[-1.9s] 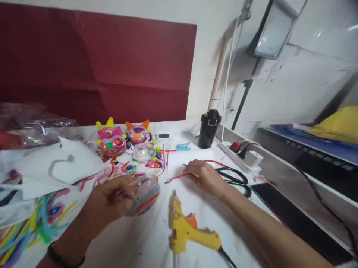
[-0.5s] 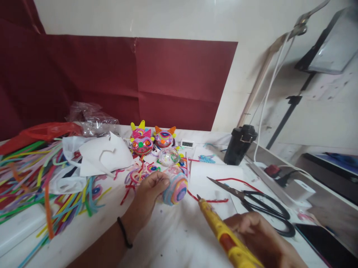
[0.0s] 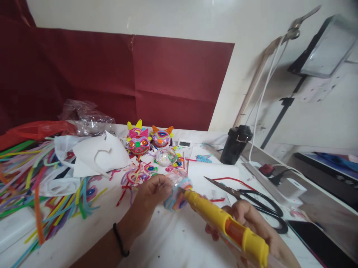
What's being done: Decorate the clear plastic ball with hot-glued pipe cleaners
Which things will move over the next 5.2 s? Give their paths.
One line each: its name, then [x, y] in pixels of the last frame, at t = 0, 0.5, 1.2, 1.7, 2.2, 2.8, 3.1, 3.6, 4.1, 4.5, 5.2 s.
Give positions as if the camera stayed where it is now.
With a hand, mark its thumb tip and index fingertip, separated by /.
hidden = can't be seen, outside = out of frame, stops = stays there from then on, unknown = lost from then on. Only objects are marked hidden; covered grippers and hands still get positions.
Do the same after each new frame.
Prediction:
clear plastic ball with colorful pipe cleaner rings: [177, 191] [180, 193] [183, 195] [182, 196] [182, 196] [182, 197] [182, 198] [182, 196] [181, 195] stops
yellow hot glue gun: [227, 226] [228, 224] [235, 217] [236, 221] [235, 225] [234, 227] [235, 228] [232, 233] [231, 233] [228, 236] [231, 230]
left hand: [172, 186]/[170, 192] [176, 191]/[173, 194] [180, 196]/[176, 199] [181, 196]/[176, 201] [180, 197]/[175, 201] [180, 197]/[173, 200] [179, 199]/[171, 201] [176, 201]/[170, 201] [173, 202]/[171, 202] stops
right hand: [241, 252]/[238, 229] [255, 263]/[233, 222] [258, 238]/[234, 208] [261, 249]/[243, 219] [260, 262]/[247, 222] [260, 266]/[249, 223] [265, 253]/[250, 223] [261, 253]/[250, 229] [247, 248]/[251, 229] [253, 260]/[250, 232] [251, 252]/[254, 230]

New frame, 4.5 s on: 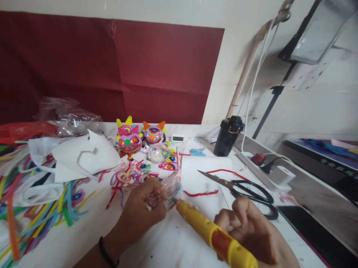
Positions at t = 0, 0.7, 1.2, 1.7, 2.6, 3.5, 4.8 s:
yellow hot glue gun: [216, 237] [220, 230] [217, 234] [218, 234] [220, 229] [219, 230] [219, 235]
right hand: [243, 260]/[241, 227] [242, 250]/[245, 224] [244, 258]/[243, 226] [242, 252]/[243, 225] [241, 251]/[246, 225] [240, 251]/[247, 225] [246, 257]/[246, 230]

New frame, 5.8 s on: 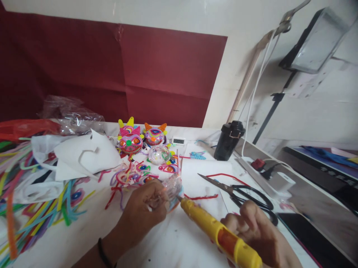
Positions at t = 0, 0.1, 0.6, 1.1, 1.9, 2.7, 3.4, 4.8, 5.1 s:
clear plastic ball with colorful pipe cleaner rings: [171, 192] [171, 192] [171, 192] [172, 193] [172, 194] [172, 195] [172, 195] [156, 178] [156, 177]
yellow hot glue gun: [221, 234] [221, 234] [225, 234] [220, 244] [229, 227] [236, 222] [240, 216] [186, 240] [176, 243]
left hand: [161, 202]/[162, 205] [162, 201]/[162, 204] [161, 199]/[161, 202] [161, 202]/[160, 206] [160, 201]/[161, 206] [160, 202]/[162, 206] [162, 201]/[159, 206] [149, 178]/[146, 182] [148, 178]/[147, 181]
right hand: [250, 259]/[249, 234] [246, 259]/[248, 232] [243, 256]/[244, 226] [245, 267]/[239, 230] [252, 254]/[238, 217] [260, 260]/[241, 213] [267, 256]/[243, 211] [203, 265]/[199, 244] [182, 237]/[183, 229]

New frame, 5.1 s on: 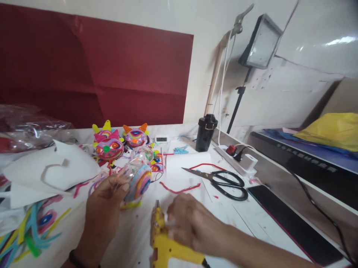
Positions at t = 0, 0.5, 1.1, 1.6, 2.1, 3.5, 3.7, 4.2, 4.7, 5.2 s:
clear plastic ball with colorful pipe cleaner rings: [136, 181] [138, 185] [142, 186] [144, 187] [146, 188] [143, 191] [143, 190] [141, 190] [140, 187] [140, 187]
short red pipe cleaner: [180, 191] [164, 183] [146, 179] [150, 179] [164, 173] [148, 181] [148, 181] [146, 182] stops
left hand: [127, 184]/[126, 186] [133, 184]/[130, 189] [140, 189]/[137, 194] [144, 188]/[140, 195] [145, 189]/[140, 197] [138, 193]/[134, 197] [136, 191]/[133, 197] stops
right hand: [168, 233]/[168, 225] [171, 182]/[169, 187] [150, 182]/[150, 190] [153, 182]/[153, 189] [152, 184]/[155, 190] [153, 177]/[159, 182] [153, 177]/[154, 183] [150, 180]/[153, 188] [148, 182]/[150, 189] [152, 181]/[151, 190]

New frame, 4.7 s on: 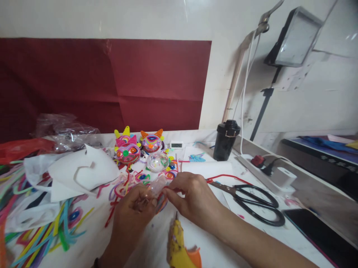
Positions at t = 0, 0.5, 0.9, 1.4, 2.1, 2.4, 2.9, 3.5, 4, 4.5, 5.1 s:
clear plastic ball with colorful pipe cleaner rings: [158, 195] [159, 195] [161, 198] [163, 201] [162, 202] [163, 203] [162, 202] [162, 200] [162, 201] [170, 202] [161, 209]
short red pipe cleaner: [163, 193] [163, 191] [167, 191] [168, 194] [170, 190] [170, 190] [170, 189] [170, 188] [169, 189] [172, 197] [159, 199]
left hand: [154, 198]/[151, 203] [154, 197]/[150, 204] [155, 200]/[152, 205] [154, 203]/[150, 207] [154, 202]/[147, 205] [154, 201]/[145, 204] [154, 200]/[146, 201] [153, 198]/[149, 199] [155, 197]/[149, 201] [158, 206]/[159, 187] [162, 206]/[159, 200]
right hand: [167, 191]/[168, 198] [170, 190]/[169, 199] [174, 187]/[171, 194] [169, 193]/[177, 192] [170, 192]/[179, 177] [171, 191]/[180, 181] [171, 191]/[176, 174] [172, 191]/[170, 178] [172, 191]/[170, 180] [175, 198]/[177, 185] [159, 209]/[163, 194]

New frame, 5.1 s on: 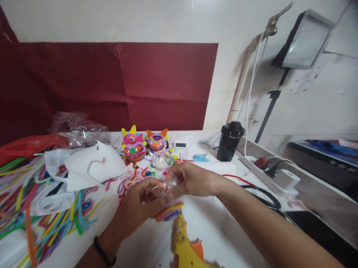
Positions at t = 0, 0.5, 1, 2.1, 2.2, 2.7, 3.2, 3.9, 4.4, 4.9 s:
clear plastic ball with colorful pipe cleaner rings: [167, 201] [169, 197] [170, 193] [169, 191] [169, 191] [169, 192] [168, 193] [168, 192] [167, 191] [170, 196]
short red pipe cleaner: [166, 192] [174, 186] [174, 184] [171, 181] [171, 181] [171, 181] [173, 178] [170, 167] [169, 168] [174, 170]
left hand: [168, 198]/[165, 193] [169, 193]/[163, 191] [171, 189]/[162, 188] [165, 186]/[164, 189] [165, 186]/[163, 188] [167, 188]/[164, 188] [165, 185]/[162, 188] [163, 183]/[160, 186] [162, 183]/[159, 185] [165, 185]/[161, 188]
right hand: [165, 201]/[169, 188] [171, 195]/[169, 179] [179, 187]/[169, 175] [176, 177]/[177, 183] [177, 178]/[177, 183] [179, 177]/[177, 182] [178, 180]/[179, 185] [197, 217]/[189, 211] outside/[183, 247] unknown

